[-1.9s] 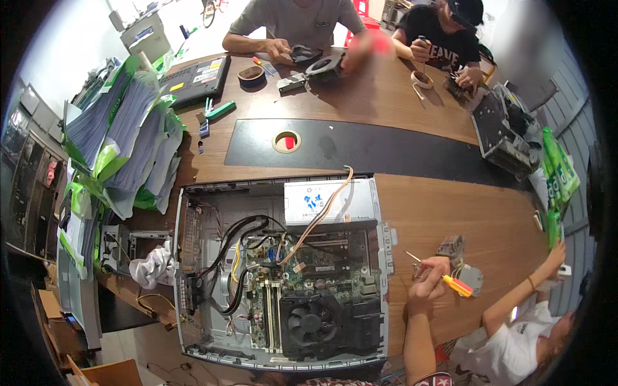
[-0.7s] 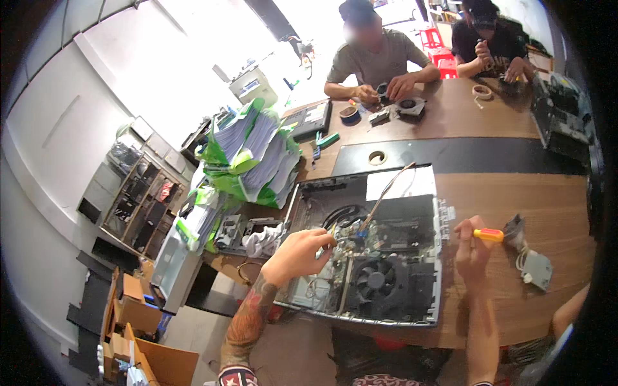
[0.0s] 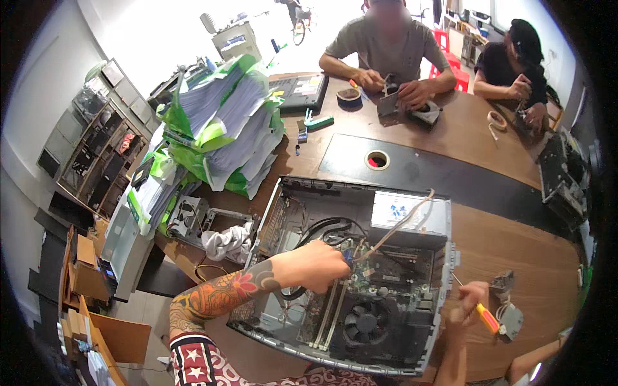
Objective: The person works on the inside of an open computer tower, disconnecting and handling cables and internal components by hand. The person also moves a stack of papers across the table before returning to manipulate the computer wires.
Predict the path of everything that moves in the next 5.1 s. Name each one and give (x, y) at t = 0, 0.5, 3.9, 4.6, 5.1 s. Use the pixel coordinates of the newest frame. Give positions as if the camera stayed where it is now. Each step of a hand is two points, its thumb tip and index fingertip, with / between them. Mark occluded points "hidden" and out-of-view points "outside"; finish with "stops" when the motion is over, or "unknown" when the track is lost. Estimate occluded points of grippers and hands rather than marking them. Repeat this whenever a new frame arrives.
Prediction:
left hand: (321, 279)/(329, 273) (318, 285)/(325, 279) (333, 271)/(339, 264) (333, 282)/(340, 275) (322, 284)/(333, 274)

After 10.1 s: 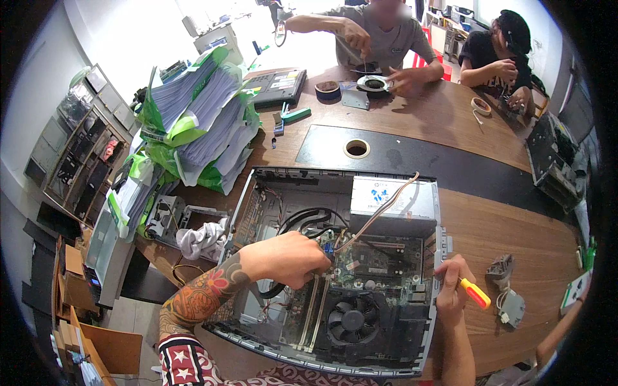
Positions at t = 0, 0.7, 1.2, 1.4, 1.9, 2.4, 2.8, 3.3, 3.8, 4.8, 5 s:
left hand: (304, 276)/(309, 267) (308, 280)/(319, 267) (309, 279)/(319, 268) (315, 283)/(324, 270) (317, 277)/(324, 273) (318, 279)/(312, 266) (322, 281)/(304, 268) (323, 278)/(306, 268) (302, 277)/(313, 266) (309, 278)/(312, 267) (307, 276)/(305, 266)

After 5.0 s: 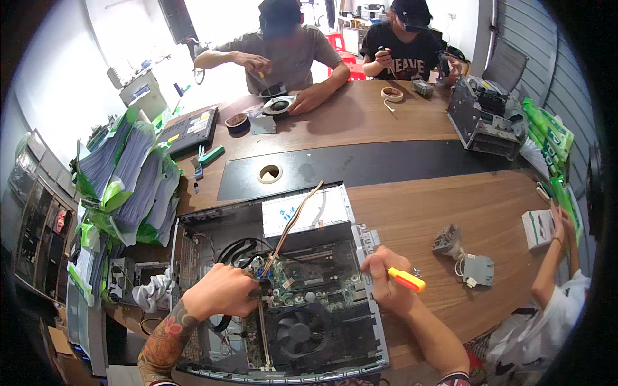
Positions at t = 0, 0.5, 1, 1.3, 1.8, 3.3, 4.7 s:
yellow and red screwdriver: (398, 275) (397, 275) (406, 272) (410, 269) (421, 259) (412, 264) (410, 264)
left hand: (253, 303)/(250, 294) (253, 305)/(247, 297) (254, 300)/(263, 292) (257, 300)/(262, 294) (259, 298)/(265, 285) (262, 301)/(268, 290) (260, 299)/(254, 290)
right hand: (371, 256)/(368, 269) (370, 257)/(367, 269) (378, 254)/(374, 267) (382, 253)/(377, 267) (395, 244)/(386, 257) (387, 247)/(380, 262) (385, 248)/(378, 263)

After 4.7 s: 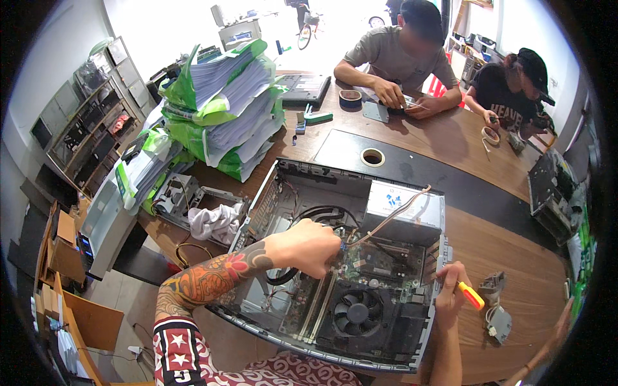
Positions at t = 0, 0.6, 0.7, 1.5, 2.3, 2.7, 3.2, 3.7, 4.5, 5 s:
yellow and red screwdriver: (465, 289) (463, 290) (466, 292) (435, 288) (433, 284) (439, 291) (450, 292) stops
left hand: (323, 268)/(320, 257) (333, 272)/(328, 261) (333, 272)/(328, 260) (321, 272)/(324, 264) (311, 266)/(321, 260) (312, 268)/(325, 263) (308, 263)/(318, 258) (317, 273)/(315, 260) (326, 275)/(320, 267) (319, 270)/(319, 264)
right hand: (454, 266)/(440, 278) (454, 266)/(441, 277) (454, 267)/(441, 277) (436, 267)/(429, 274) (434, 265)/(428, 272) (438, 270)/(431, 277) (444, 268)/(436, 277) stops

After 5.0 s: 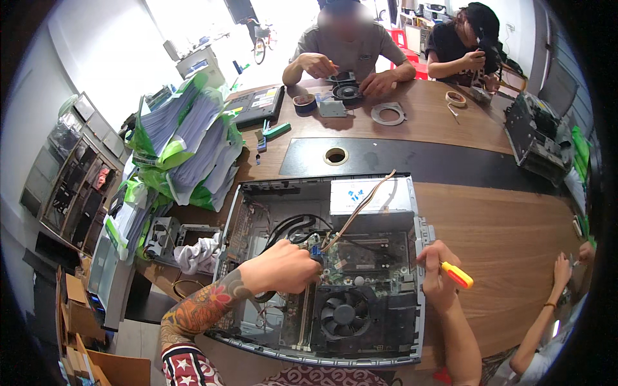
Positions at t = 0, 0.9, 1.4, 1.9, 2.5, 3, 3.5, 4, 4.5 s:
yellow and red screwdriver: (450, 270) (457, 268) (466, 268) (582, 247) hidden hidden hidden hidden hidden
left hand: (305, 279)/(304, 273) (305, 278)/(300, 271) (298, 280)/(308, 270) (296, 281)/(303, 272) (304, 278)/(304, 270) (308, 271)/(307, 267) (304, 295)/(316, 280) (307, 304)/(320, 279) (285, 285)/(307, 269)
right hand: (430, 249)/(422, 260) (435, 248)/(427, 260) (446, 247)/(433, 260) (548, 235)/(529, 235) (443, 225)/(447, 230) (424, 232)/(429, 236) (423, 245)/(432, 251) (423, 243)/(429, 248) (399, 232)/(406, 234)

